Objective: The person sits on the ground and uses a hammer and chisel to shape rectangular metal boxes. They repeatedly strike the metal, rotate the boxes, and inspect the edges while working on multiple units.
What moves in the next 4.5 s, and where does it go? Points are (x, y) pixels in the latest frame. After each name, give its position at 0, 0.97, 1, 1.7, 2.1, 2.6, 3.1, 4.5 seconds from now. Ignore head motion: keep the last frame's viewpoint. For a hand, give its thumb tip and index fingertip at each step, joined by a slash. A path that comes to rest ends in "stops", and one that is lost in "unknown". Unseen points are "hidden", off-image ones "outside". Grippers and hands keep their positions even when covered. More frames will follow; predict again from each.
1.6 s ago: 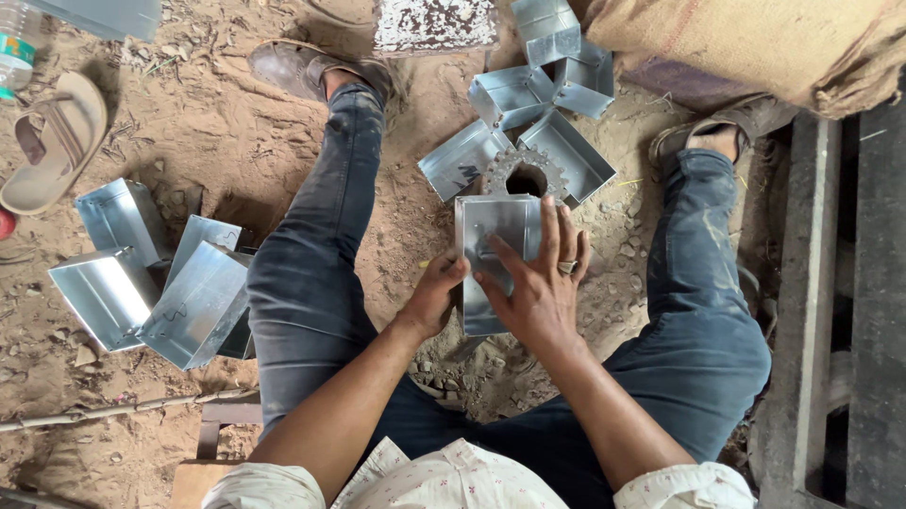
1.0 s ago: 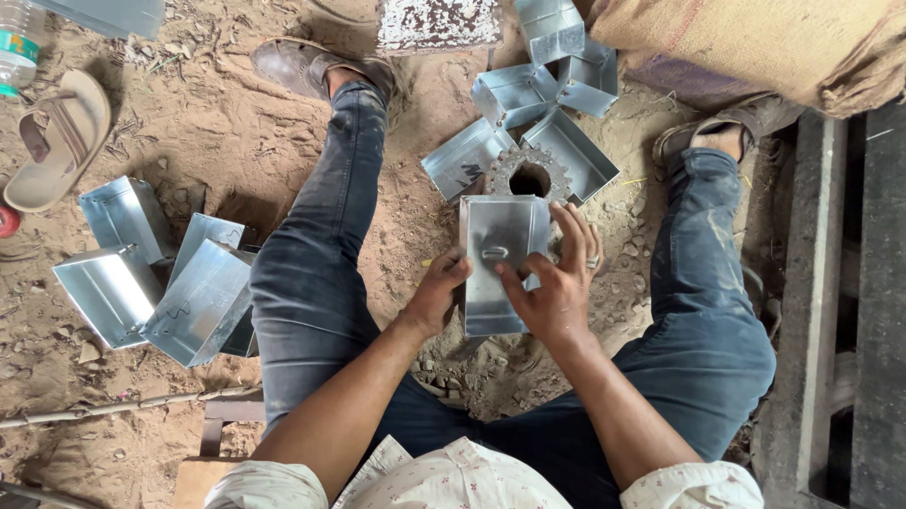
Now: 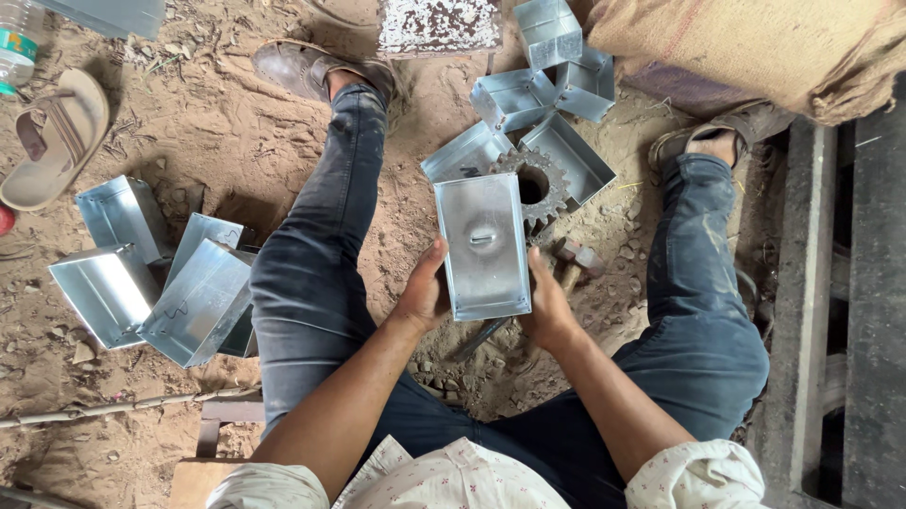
slotted sheet-metal box: (483, 246) (523, 233) (529, 224) (525, 220) (489, 233) (486, 226) stops
left hand: (439, 240)/(471, 235) (424, 235)/(452, 230) (421, 234)/(451, 230) (468, 253)/(474, 236) (473, 260)/(474, 250) (466, 254)/(468, 244) (473, 261)/(467, 233) (473, 262)/(466, 227)
right hand: (537, 254)/(509, 263) (522, 289)/(558, 234) (523, 290)/(571, 230) (528, 278)/(590, 212) (500, 280)/(554, 233) (510, 282)/(589, 219) (512, 279)/(593, 212) (510, 282)/(586, 211)

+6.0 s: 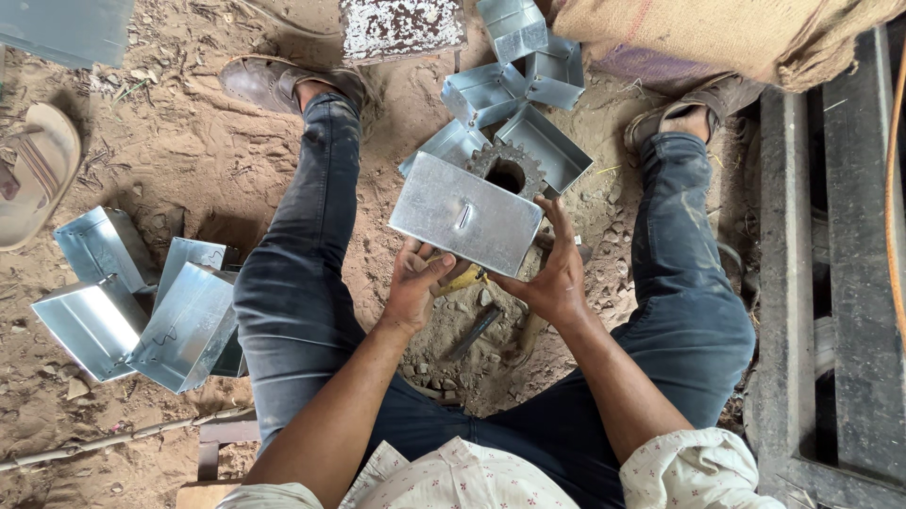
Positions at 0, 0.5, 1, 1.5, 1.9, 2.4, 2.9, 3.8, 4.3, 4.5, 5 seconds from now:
slotted sheet-metal box: (466, 215) (466, 214) (466, 214) (466, 214) (468, 212) (468, 211) (469, 211) (471, 215) (466, 226) (459, 230) (512, 186)
left hand: (449, 258)/(439, 223) (450, 258)/(439, 222) (450, 256)/(437, 223) (447, 254)/(440, 221) (443, 252)/(436, 218) (442, 251)/(437, 217) (440, 249)/(439, 218) (438, 249)/(441, 219) (434, 247)/(444, 213) (436, 250)/(452, 213) (443, 255)/(447, 281)

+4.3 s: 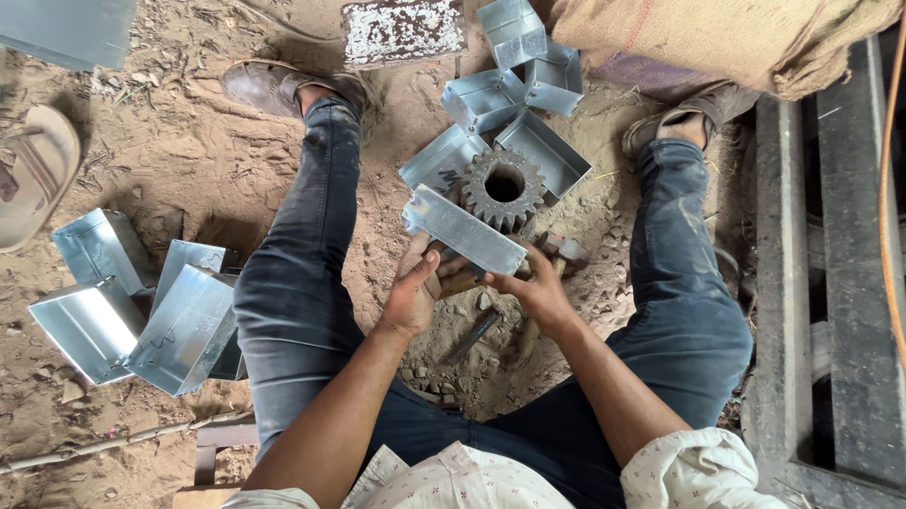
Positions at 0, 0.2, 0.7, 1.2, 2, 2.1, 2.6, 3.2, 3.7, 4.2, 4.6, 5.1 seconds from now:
slotted sheet-metal box: (464, 230) (458, 235) (510, 192) (511, 180) stops
wooden-handled hammer: (556, 271) (556, 271) (556, 271) (556, 271) (556, 271) (556, 271) (554, 272) (573, 259) (652, 129) (592, 139) (571, 185) (594, 264)
dark steel chisel: (474, 335) (474, 335) (474, 335) (477, 333) (480, 330) (479, 337) (479, 295) (513, 137) (512, 144) (508, 146) (508, 154) (485, 191)
left hand: (433, 252)/(443, 218) (434, 254)/(450, 219) (441, 260)/(445, 286) (484, 355)/(471, 343) (462, 344)/(463, 339) (471, 350)/(466, 347) (490, 308)/(488, 294) (522, 160)/(512, 137) (522, 170)/(520, 139) (517, 171)/(515, 143) (517, 174)/(505, 146) (501, 207)/(499, 202)
right hand: (486, 280)/(507, 240) (501, 261)/(502, 248) (567, 214)/(515, 226) (568, 217)/(504, 225) (589, 240)/(580, 243) (584, 252)/(580, 259) (534, 294)/(560, 279) (553, 271)/(553, 283) (656, 204)/(616, 219) (611, 202)/(593, 221) (580, 213)/(565, 230) (569, 279)/(584, 287)

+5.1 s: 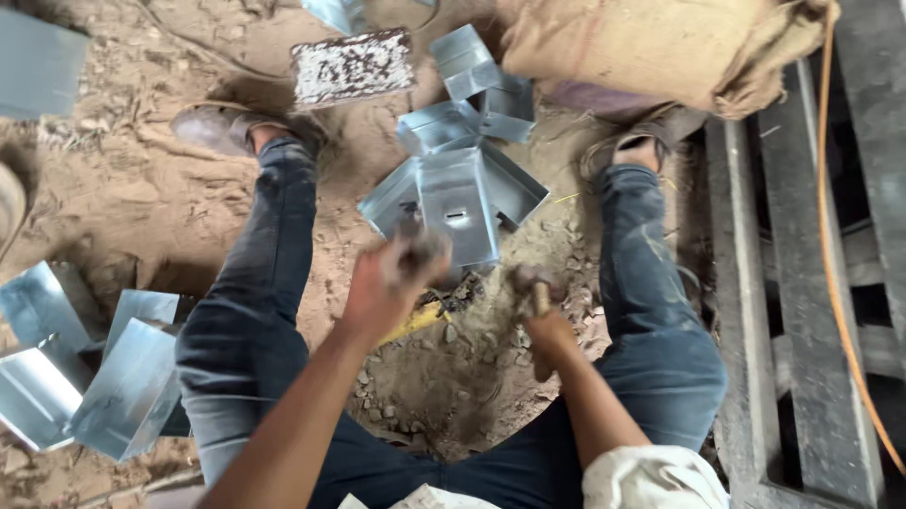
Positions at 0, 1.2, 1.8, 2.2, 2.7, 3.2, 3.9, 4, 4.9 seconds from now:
slotted sheet-metal box: (457, 209) (437, 234) (423, 234) (435, 244) stops
wooden-handled hammer: (539, 304) (494, 377) stops
dark steel chisel: (413, 254) (425, 406) stops
left hand: (432, 267)/(432, 260) (435, 353)/(436, 363) (400, 318)/(407, 324) (397, 321)/(404, 315) stops
right hand: (521, 320)/(537, 324) (473, 281)/(471, 265) (465, 291)/(460, 258) (472, 284)/(468, 276) (472, 282)/(467, 272) stops

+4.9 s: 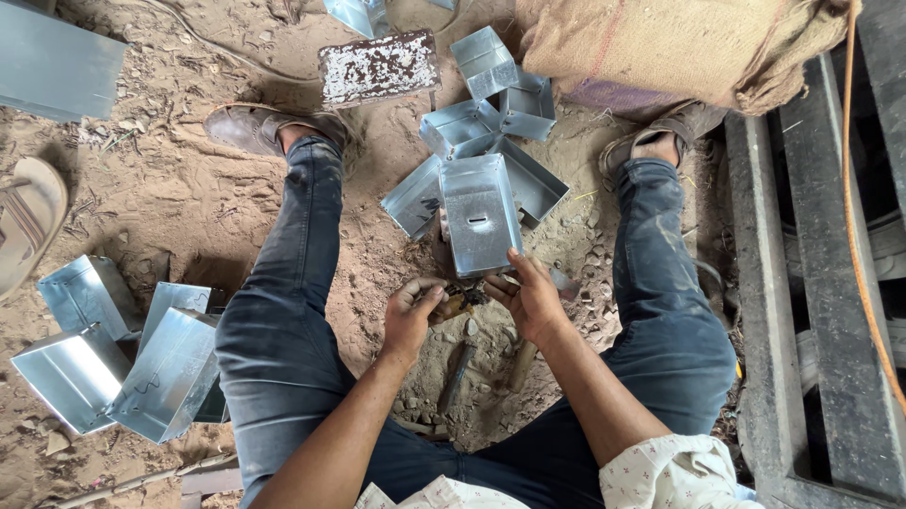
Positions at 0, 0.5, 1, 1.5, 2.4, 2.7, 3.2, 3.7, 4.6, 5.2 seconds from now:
slotted sheet-metal box: (480, 215) (488, 216) (486, 219) (484, 220) (483, 218) (483, 214) (482, 217) (483, 219) (424, 268) (433, 273)
left hand: (438, 290)/(443, 286) (438, 290)/(443, 285) (438, 290)/(444, 286) (438, 290)/(445, 285) (439, 289)/(444, 286) (440, 291)/(445, 286) (444, 290)/(448, 287) (445, 293)/(450, 289) (381, 281)/(427, 269) (390, 277)/(431, 268)
right hand: (514, 251)/(507, 253) (511, 267)/(508, 247) (510, 269)/(505, 246) (509, 270)/(507, 243) (511, 268)/(507, 246) (513, 256)/(506, 247) (514, 257)/(507, 256) (513, 261)/(509, 260) (473, 302)/(461, 277) (493, 282)/(474, 275)

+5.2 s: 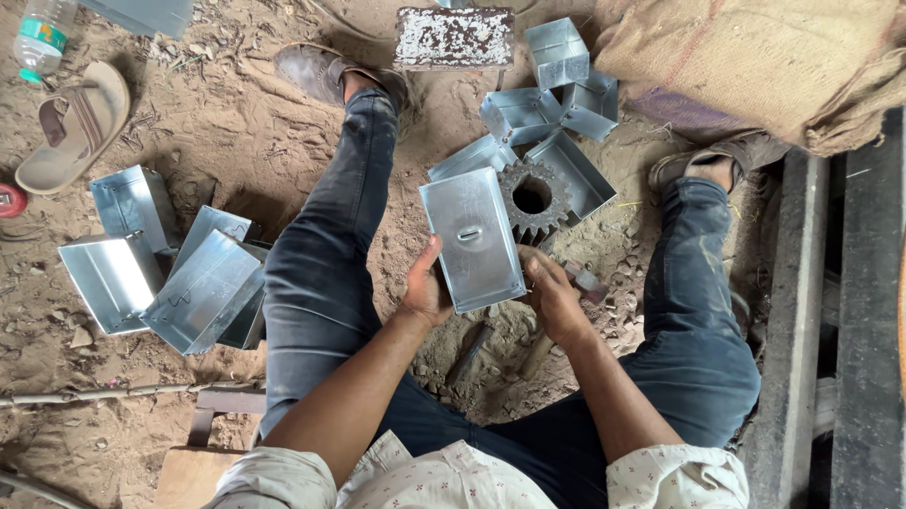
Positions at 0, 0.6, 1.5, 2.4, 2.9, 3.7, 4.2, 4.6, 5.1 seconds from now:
slotted sheet-metal box: (473, 239) (477, 245) (487, 261) (527, 200) (526, 204) (519, 205) (524, 205) (555, 172) (605, 160)
left hand: (431, 234)/(469, 235) (427, 238)/(467, 243) (446, 255)/(481, 250) (434, 224)/(460, 221) (480, 243)/(486, 235) (495, 245)/(500, 238) (496, 262)/(500, 243) (467, 240)/(485, 235) (467, 244)/(481, 240)
right hand: (534, 258)/(510, 250) (514, 268)/(512, 249) (548, 301)/(531, 267) (554, 248)/(558, 223) (561, 248)/(554, 233) (554, 256)/(551, 244) (557, 250)/(571, 228) (604, 240)/(566, 232) (641, 241)/(592, 220)

